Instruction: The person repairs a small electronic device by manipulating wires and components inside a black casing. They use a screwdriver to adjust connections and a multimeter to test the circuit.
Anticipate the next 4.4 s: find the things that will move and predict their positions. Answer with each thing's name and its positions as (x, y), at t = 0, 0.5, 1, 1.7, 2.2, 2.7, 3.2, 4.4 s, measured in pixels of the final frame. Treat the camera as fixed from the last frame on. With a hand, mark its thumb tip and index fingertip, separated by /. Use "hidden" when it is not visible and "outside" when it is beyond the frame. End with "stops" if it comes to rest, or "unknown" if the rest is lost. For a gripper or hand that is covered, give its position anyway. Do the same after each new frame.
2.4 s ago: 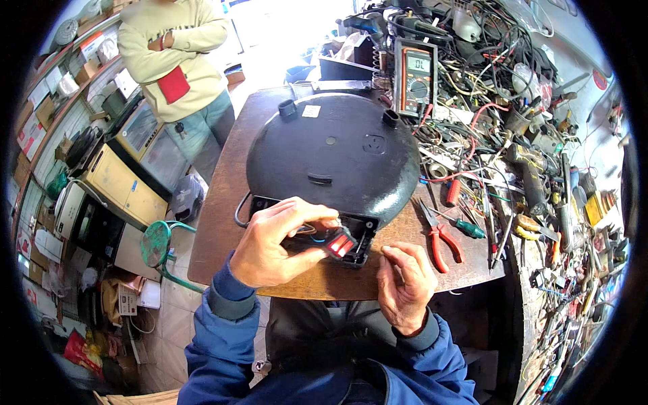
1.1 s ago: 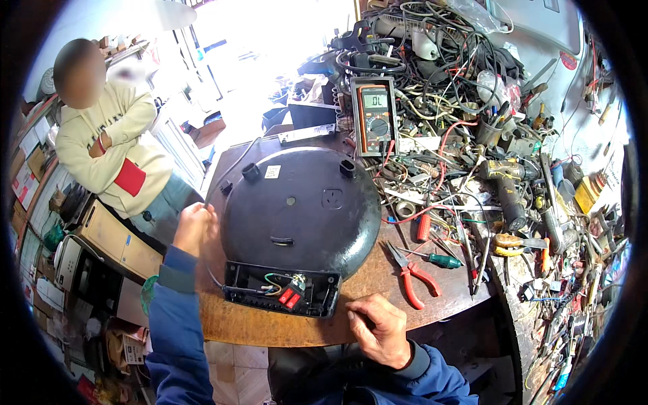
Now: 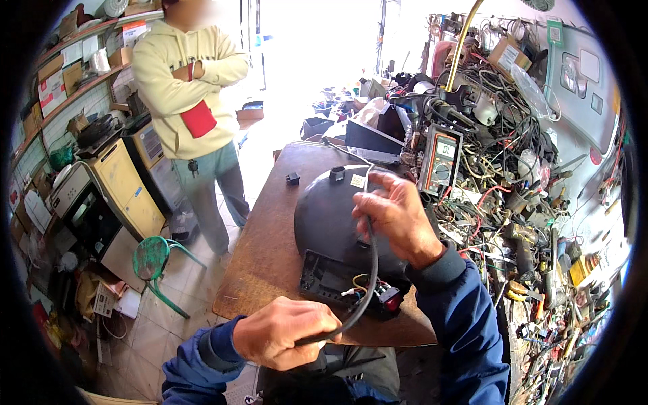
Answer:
black power cord with plug: (374, 275) (324, 182) (272, 194) (273, 348) (324, 351) (288, 297) (278, 287) (282, 287)
left hand: (320, 347)/(338, 330) (293, 139)/(320, 163) (261, 118)/(267, 115) (226, 355)/(231, 344) (286, 374)/(270, 328) (279, 295)/(279, 276) (260, 279)/(270, 273) (268, 279)/(282, 271)
right hand: (360, 194)/(365, 178) (323, 219)/(330, 180) (313, 298)/(308, 259) (327, 379)/(308, 334) (314, 364)/(317, 357) (429, 331)/(432, 324) (466, 297)/(473, 291) (484, 292)/(488, 295)

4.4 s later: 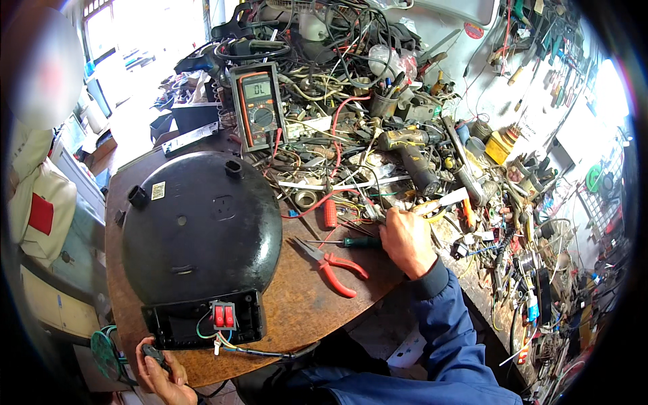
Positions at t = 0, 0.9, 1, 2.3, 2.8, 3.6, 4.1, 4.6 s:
black power cord with plug: (153, 354) (158, 352) (158, 354) (188, 387) (194, 368) (194, 315) (188, 319) (193, 396)
red and black multimeter test leads: (380, 213) (363, 149) (333, 188) (345, 273) (310, 298) (260, 318) (302, 279) (321, 282)
left hand: (140, 351)/(150, 332) (153, 355)/(154, 340) (154, 355)/(155, 340) (196, 397)/(183, 375) (210, 371)/(194, 352) (228, 317)/(220, 293) (223, 323)/(203, 302) (209, 400)/(195, 384)
right hand: (384, 226)/(391, 227) (350, 136)/(343, 157) (322, 190)/(322, 197) (323, 287)/(323, 284) (279, 312)/(275, 294) (251, 312)/(228, 308) (272, 299)/(260, 305) (306, 292)/(308, 283)

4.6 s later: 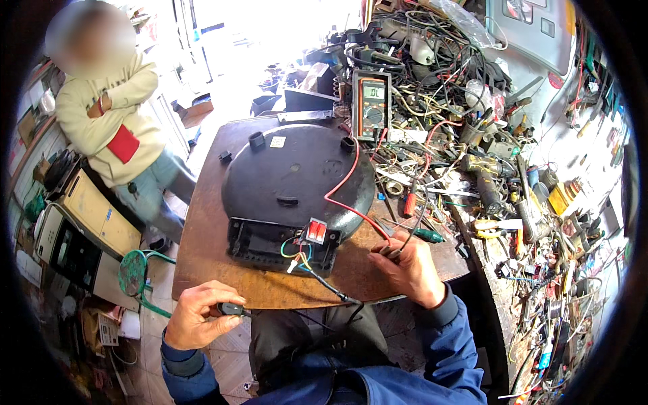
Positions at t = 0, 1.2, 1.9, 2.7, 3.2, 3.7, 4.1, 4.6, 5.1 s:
black power cord with plug: (231, 309) (272, 310) (242, 293) (243, 291) (241, 292) (240, 291) (240, 292) (240, 294) (246, 293)
red and black multimeter test leads: (390, 252) (320, 304) (290, 301) (286, 302) (285, 303) (284, 304) (284, 305) (284, 306) (292, 305)
left hand: (243, 318)/(240, 299) (280, 320)/(274, 300) (248, 299)/(248, 283) (245, 295)/(249, 282) (242, 295)/(248, 282) (242, 296)/(247, 282) (242, 297)/(246, 282) (242, 297)/(246, 283) (244, 301)/(248, 287)
right hand: (375, 258)/(379, 251) (305, 300)/(291, 295) (302, 341)/(311, 322) (305, 248)/(319, 228) (302, 251)/(317, 234) (304, 250)/(318, 228) (305, 256)/(313, 230) (304, 257)/(313, 231) (312, 254)/(326, 222)

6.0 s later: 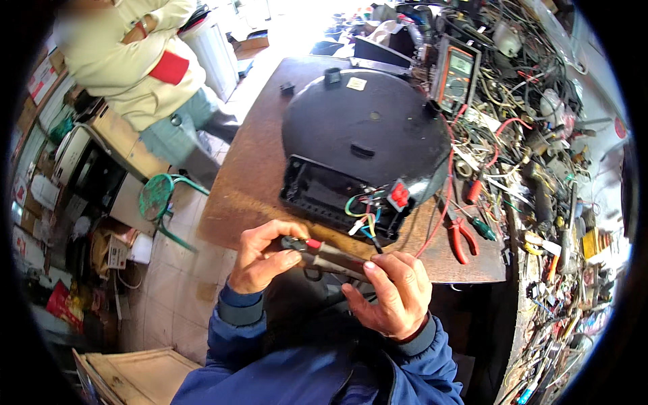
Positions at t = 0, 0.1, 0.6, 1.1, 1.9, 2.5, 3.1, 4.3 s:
black power cord with plug: (293, 244) (293, 246) (292, 252) (290, 251) (287, 253) (289, 252) (279, 255) (279, 255)
red and black multimeter test leads: (336, 260) (331, 261) (323, 266) (321, 264) (315, 264) (335, 269) (329, 276) (301, 262)
left hand: (295, 254)/(302, 236) (297, 256)/(302, 238) (297, 265)/(301, 244) (294, 264)/(299, 244) (292, 262)/(293, 244) (295, 262)/(295, 244) (288, 262)/(291, 246) (280, 267)/(287, 250)
right hand: (350, 281)/(370, 262) (343, 282)/(361, 261) (328, 285)/(337, 261) (335, 279)/(335, 257) (331, 280)/(334, 253) (380, 221)/(411, 199) (366, 219)/(391, 207) (379, 219)/(390, 198)

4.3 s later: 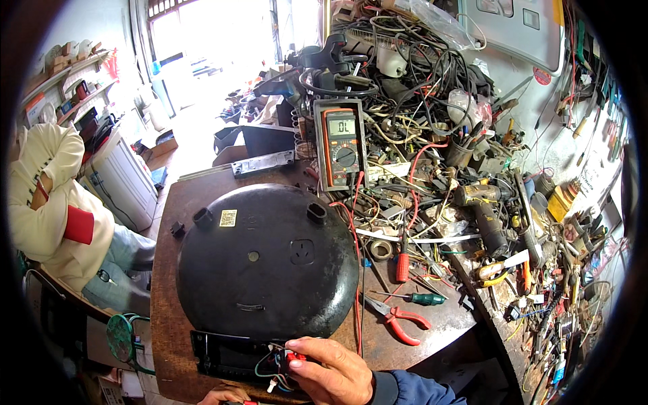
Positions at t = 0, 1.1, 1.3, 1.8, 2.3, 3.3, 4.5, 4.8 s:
red and black multimeter test leads: (253, 403) (262, 404) (262, 404) outside outside outside outside outside
left hand: outside/(237, 396) outside/(235, 395) outside/(235, 394) outside/(221, 392) outside/(234, 397) outside/(238, 392) outside/(243, 394) outside/(245, 395)
right hand: (293, 369)/(288, 361) (282, 373)/(297, 361) (282, 375)/(296, 363) (282, 374)/(301, 365) (289, 373)/(306, 360) (290, 367)/(307, 357) (306, 360)/(301, 358) (304, 360)/(308, 354)

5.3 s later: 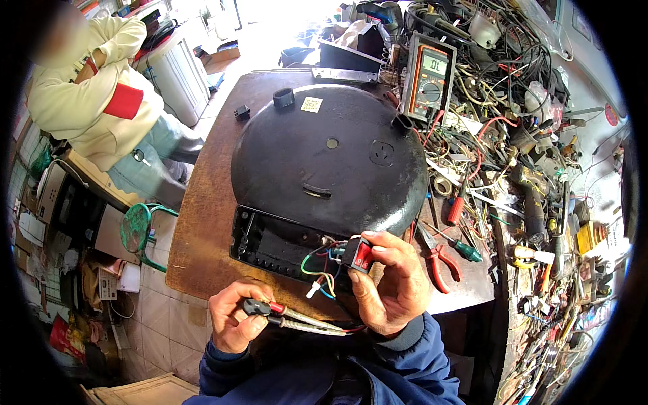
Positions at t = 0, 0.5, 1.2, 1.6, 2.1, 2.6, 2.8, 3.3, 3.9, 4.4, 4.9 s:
red double rocker switch: (358, 254) (356, 255) (348, 257) (310, 255) (296, 248) (290, 251) (289, 252) (291, 253) (295, 254) (295, 253) (343, 245)
black power cord with plug: (255, 308) (254, 307) (255, 306) (246, 305) (273, 294) (270, 285) (269, 285) (273, 286) (276, 288) (276, 287) (287, 289)
red and black multimeter test leads: (308, 323) (307, 322) (306, 322) (302, 321) (325, 316) (322, 309) (321, 308) (324, 310) (327, 311) stops
left hand: (260, 320)/(261, 297) (259, 320)/(259, 296) (261, 319)/(258, 296) (255, 321)/(252, 293) (282, 311)/(285, 282) (278, 298)/(281, 275) (277, 296)/(280, 273) (282, 299)/(282, 275) (283, 298)/(287, 278) (283, 298)/(287, 279) (295, 302)/(300, 280)
right hand: (346, 270)/(374, 246) (341, 271)/(372, 251) (333, 273)/(367, 244) (313, 279)/(334, 247) (323, 260)/(332, 252) (331, 251)/(333, 229) (330, 249)/(333, 228) (333, 250)/(334, 235) (334, 249)/(336, 234) (334, 257)/(333, 229) (321, 260)/(353, 237)

